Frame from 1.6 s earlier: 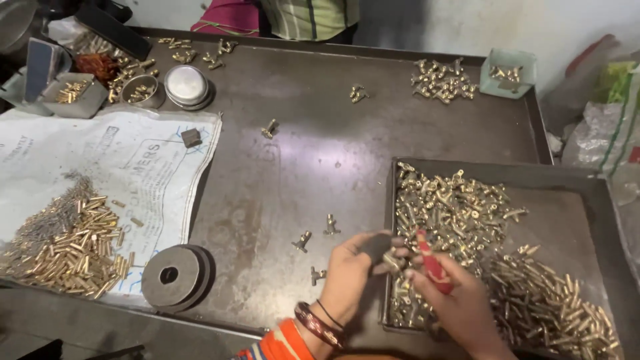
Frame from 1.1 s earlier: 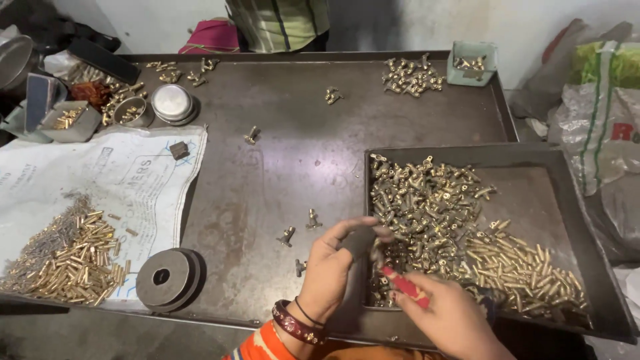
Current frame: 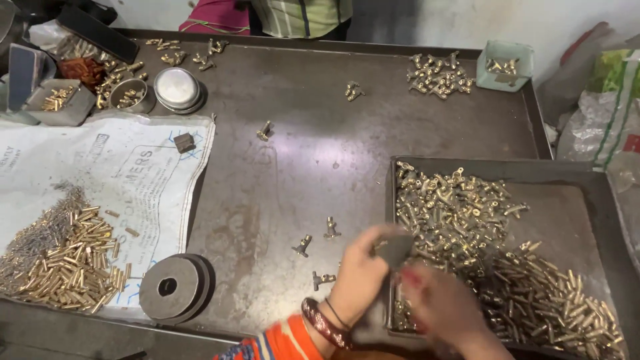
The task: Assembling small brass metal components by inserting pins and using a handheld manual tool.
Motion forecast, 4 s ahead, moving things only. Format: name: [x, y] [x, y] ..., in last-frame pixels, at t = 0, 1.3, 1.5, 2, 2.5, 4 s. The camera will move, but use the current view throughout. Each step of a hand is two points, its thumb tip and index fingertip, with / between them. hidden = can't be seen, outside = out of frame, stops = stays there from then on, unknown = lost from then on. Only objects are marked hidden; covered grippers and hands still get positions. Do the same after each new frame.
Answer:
red-handled hand tool: [412, 284] [423, 301] [392, 317] [405, 336] [440, 246] [407, 318]
brass T-shaped fitting: hidden [415, 290] [401, 280] [397, 299] [391, 264] hidden
left hand: [401, 252]/[417, 244] [409, 281]/[417, 273] [404, 245]/[416, 248] [412, 262]/[440, 272] [390, 270]/[400, 253] [431, 256]/[452, 267]
right hand: [401, 300]/[401, 301] [414, 308]/[418, 288] [381, 329]/[382, 326] [393, 351]/[386, 352] [437, 258]/[445, 247] [391, 327]/[385, 324]

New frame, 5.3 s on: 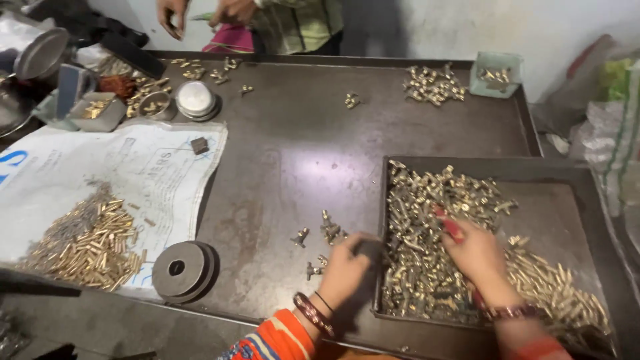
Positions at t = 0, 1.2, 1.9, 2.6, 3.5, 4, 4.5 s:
red-handled hand tool: [450, 227] [390, 320] [424, 293] [417, 255] [398, 292] [402, 328] [418, 261]
brass T-shaped fitting: hidden [384, 283] [407, 265] hidden hidden hidden hidden
brass T-shaped fitting: hidden hidden hidden [388, 257] [399, 264] [406, 290] [386, 236]
left hand: [367, 254]/[378, 240] [396, 240]/[422, 246] [392, 259]/[405, 250] [374, 252]/[383, 236] [405, 228]/[423, 231] [420, 254]/[443, 247] [369, 231]/[381, 224]
right hand: [444, 241]/[448, 228] [378, 343]/[370, 344] [416, 305]/[410, 303] [402, 269]/[400, 257] [397, 300]/[402, 289] [380, 322]/[380, 321] [411, 280]/[405, 272]

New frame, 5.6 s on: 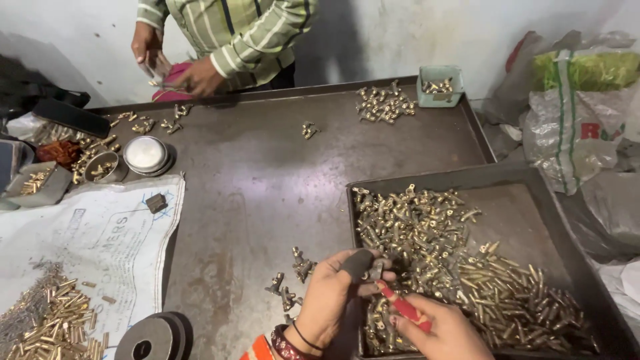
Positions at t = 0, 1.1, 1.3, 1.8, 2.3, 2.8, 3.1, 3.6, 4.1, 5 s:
red-handled hand tool: [405, 308] outside [398, 316] [424, 245] [401, 308] [405, 350] [397, 334] [414, 286] [411, 247] [387, 350]
brass T-shaped fitting: [376, 271] [392, 341] [390, 301] [335, 278] hidden hidden hidden hidden hidden hidden
brass T-shaped fitting: hidden hidden hidden hidden [367, 279] [389, 335] [384, 309] [376, 272] hidden hidden
brass T-shaped fitting: hidden hidden hidden hidden hidden hidden hidden hidden [382, 264] [378, 331]
left hand: [361, 258]/[376, 254] [405, 291]/[427, 296] [379, 286]/[388, 275] [344, 290]/[346, 272] [352, 267]/[368, 260] [401, 278]/[424, 287] [391, 274]/[405, 283] [372, 278]/[381, 263] [350, 279]/[360, 260] [384, 281]/[408, 287]
right hand: [398, 325]/[398, 308] outside/[372, 358] [394, 325]/[395, 328] [424, 259]/[432, 258] [391, 320]/[390, 301] [382, 349]/[378, 340] [393, 328]/[390, 308] [409, 317]/[404, 315] [397, 260]/[398, 261] [375, 347]/[371, 347]

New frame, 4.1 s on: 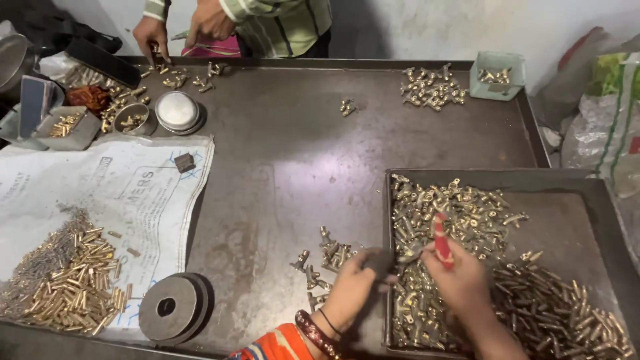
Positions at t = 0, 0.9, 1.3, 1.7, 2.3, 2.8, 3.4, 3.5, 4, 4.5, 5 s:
red-handled hand tool: [442, 245] [408, 345] [403, 339] [450, 245] [434, 261] [419, 307] outside [409, 326] [461, 260] [444, 299] [405, 329]
brass T-shaped fitting: [408, 258] [414, 328] [403, 312] [391, 274] hidden hidden hidden hidden hidden hidden hidden
brass T-shaped fitting: hidden hidden hidden hidden [391, 260] [403, 292] [417, 340] [411, 310] hidden hidden hidden
brass T-shaped fitting: hidden hidden hidden hidden hidden hidden hidden hidden hidden [397, 275] [407, 299]
left hand: [375, 268]/[387, 251] [425, 278]/[452, 288] [410, 273]/[431, 284] [389, 280]/[401, 267] [372, 255]/[382, 241] [400, 262]/[416, 264] [436, 290]/[458, 292] [423, 282]/[441, 280] [387, 281]/[394, 269] [386, 262]/[399, 254] [417, 266]/[436, 258]
right hand: [425, 256]/[426, 257] [396, 341]/[391, 340] [395, 353]/[394, 354] [434, 260]/[431, 255] [411, 282]/[410, 264] [417, 320]/[421, 304] [390, 358]/[390, 355] [399, 329]/[402, 323] [471, 266]/[473, 260] [429, 305]/[431, 291] [399, 344]/[397, 339]

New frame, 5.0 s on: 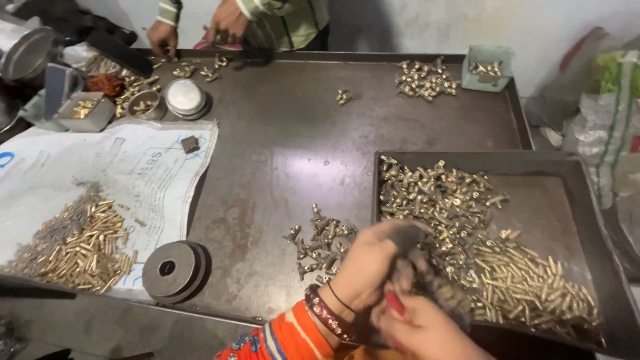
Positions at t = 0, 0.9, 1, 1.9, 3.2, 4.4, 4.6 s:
red-handled hand tool: [395, 305] [454, 274] [466, 250] [417, 288] [510, 298] [439, 277] [421, 288]
brass T-shaped fitting: [394, 268] [389, 242] [389, 258] hidden hidden hidden hidden
left hand: [405, 238]/[423, 232] [394, 256]/[405, 241] [392, 265]/[401, 249] [390, 250]/[396, 239] [391, 272]/[399, 255] [375, 250]/[391, 221] [378, 249]/[394, 229]
right hand: [388, 319]/[388, 314] [433, 289]/[432, 284] [452, 265]/[458, 257] [408, 303]/[402, 293] [489, 314]/[486, 304] [427, 284]/[426, 263] [412, 299]/[417, 276]

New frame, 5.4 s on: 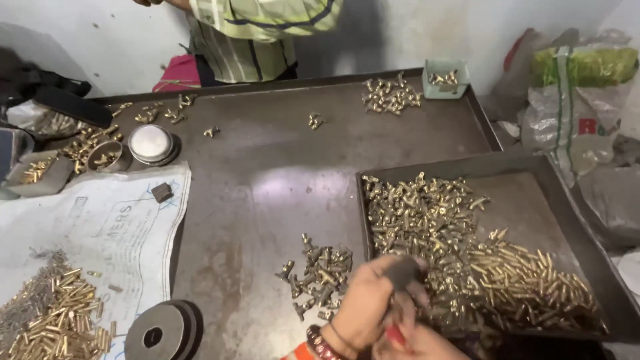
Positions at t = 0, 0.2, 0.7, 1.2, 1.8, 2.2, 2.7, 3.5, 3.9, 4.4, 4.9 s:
red-handled hand tool: [395, 333] [412, 318] [417, 267] [512, 271] [494, 314] [475, 300] [390, 305] outside [454, 251] [447, 214] [398, 290]
brass T-shaped fitting: [396, 300] [417, 292] hidden hidden hidden hidden hidden hidden hidden hidden hidden
brass T-shaped fitting: hidden hidden hidden hidden hidden [434, 244] [366, 281] [402, 338] [363, 264] hidden hidden
left hand: [403, 264]/[418, 262] [403, 284]/[414, 273] [344, 287]/[349, 261] [372, 294]/[381, 270] [415, 244]/[420, 235] [414, 255]/[414, 241] [362, 320]/[361, 297] [423, 302]/[435, 312] [363, 274]/[378, 260] [359, 268]/[366, 250] [336, 266]/[348, 232]
right hand: [397, 326]/[397, 325] [411, 326]/[414, 318] [431, 282]/[427, 272] [493, 276]/[493, 280] [477, 329]/[471, 318] [463, 314]/[458, 308] [378, 312]/[374, 303] [398, 359]/outside [443, 267]/[442, 263] [442, 227]/[446, 221] [389, 300]/[386, 291]

